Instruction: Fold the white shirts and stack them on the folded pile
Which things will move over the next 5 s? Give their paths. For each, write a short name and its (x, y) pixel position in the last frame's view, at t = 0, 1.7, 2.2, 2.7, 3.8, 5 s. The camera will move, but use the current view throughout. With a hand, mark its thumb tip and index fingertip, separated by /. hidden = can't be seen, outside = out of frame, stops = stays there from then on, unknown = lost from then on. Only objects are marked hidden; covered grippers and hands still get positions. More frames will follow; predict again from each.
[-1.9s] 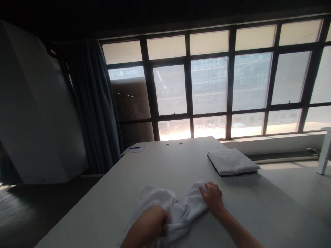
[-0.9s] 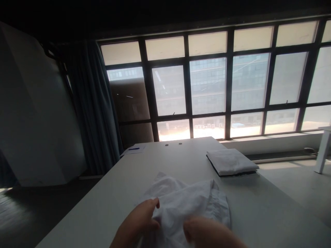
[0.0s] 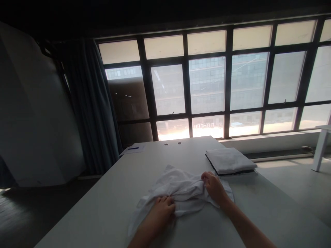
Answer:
white long-sleeved shirt: (178, 194) (180, 210) (177, 211) (177, 210) (175, 211) (167, 210)
right hand: (207, 180)/(202, 179) (199, 203)/(192, 194) (204, 190)/(202, 191) (206, 170)/(206, 174) (211, 177)/(212, 177) outside/(178, 244)

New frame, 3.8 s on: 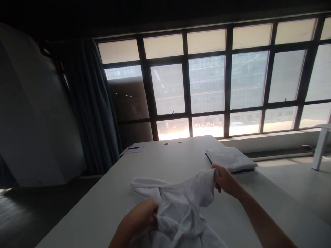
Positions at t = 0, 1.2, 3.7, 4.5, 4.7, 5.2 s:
white long-sleeved shirt: (176, 210) (167, 209) (177, 202) (187, 199) (188, 203) (185, 206)
left hand: (153, 225)/(155, 221) (160, 221)/(162, 202) (154, 185)/(155, 188) (161, 183)/(161, 191) (156, 184)/(156, 189) (152, 185)/(153, 187)
right hand: (212, 176)/(212, 177) outside/(178, 243) (205, 200)/(201, 200) (187, 236)/(180, 233) (200, 229)/(193, 234) (206, 180)/(212, 186)

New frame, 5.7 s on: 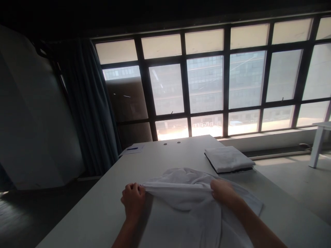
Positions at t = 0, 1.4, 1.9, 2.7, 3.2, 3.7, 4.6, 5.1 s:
white long-sleeved shirt: (186, 207) (178, 190) (180, 204) (175, 210) (180, 213) (176, 212) (176, 213) (170, 211)
left hand: (139, 187)/(139, 189) (159, 227)/(157, 196) (149, 210)/(146, 209) (157, 210)/(150, 216) (159, 222)/(156, 194) (156, 201)/(153, 189) (161, 207)/(160, 191) (151, 196)/(146, 188)
right hand: (217, 192)/(214, 192) (207, 195)/(198, 188) (211, 213)/(205, 206) (203, 206)/(205, 208) (213, 198)/(215, 193) (210, 176)/(209, 176) (208, 180)/(206, 176) (210, 212)/(210, 205)

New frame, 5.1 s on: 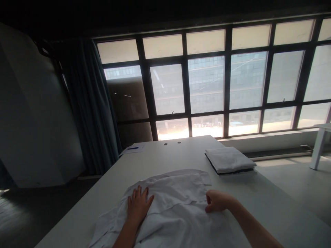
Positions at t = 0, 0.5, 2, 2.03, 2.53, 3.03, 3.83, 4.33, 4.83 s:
left hand: (152, 195)/(147, 188) (183, 229)/(187, 206) (171, 205)/(174, 208) (170, 204)/(174, 208) (173, 207)/(174, 209) (175, 214)/(174, 208) (175, 215)/(176, 202) (175, 229)/(175, 228) (178, 219)/(182, 215)
right hand: (211, 212)/(211, 206) (199, 194)/(201, 196) (209, 194)/(207, 193) (209, 195)/(207, 194) (206, 193)/(202, 192) (200, 194)/(199, 192) (198, 194)/(196, 184) (203, 184)/(205, 182) (212, 189)/(208, 182)

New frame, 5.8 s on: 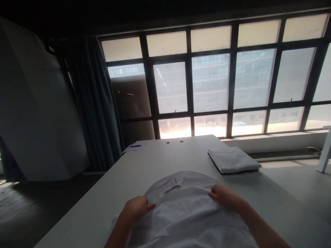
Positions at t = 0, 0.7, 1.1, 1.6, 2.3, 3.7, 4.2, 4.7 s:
white long-sleeved shirt: (184, 212) (187, 212) (177, 215) (173, 211) (172, 209) (174, 209) (173, 202) (175, 195)
left hand: (153, 206)/(147, 209) (160, 192)/(160, 190) (155, 189)/(155, 187) (149, 188)/(148, 188) (157, 197)/(151, 187) (147, 225)/(146, 211) (153, 200)/(150, 189) (168, 197)/(167, 187)

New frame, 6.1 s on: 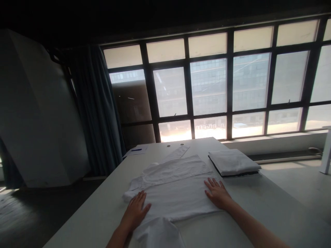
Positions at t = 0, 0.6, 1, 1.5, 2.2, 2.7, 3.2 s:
left hand: (149, 205)/(146, 194) (174, 235)/(174, 223) (179, 245)/(181, 221) (183, 245)/(177, 233) (168, 214)/(168, 221) (174, 228)/(177, 212) (165, 208)/(168, 209)
right hand: (206, 191)/(205, 182) (202, 194)/(198, 188) (188, 208)/(186, 198) (190, 208)/(187, 205) outside/(174, 245) (183, 216)/(181, 215) outside/(171, 241)

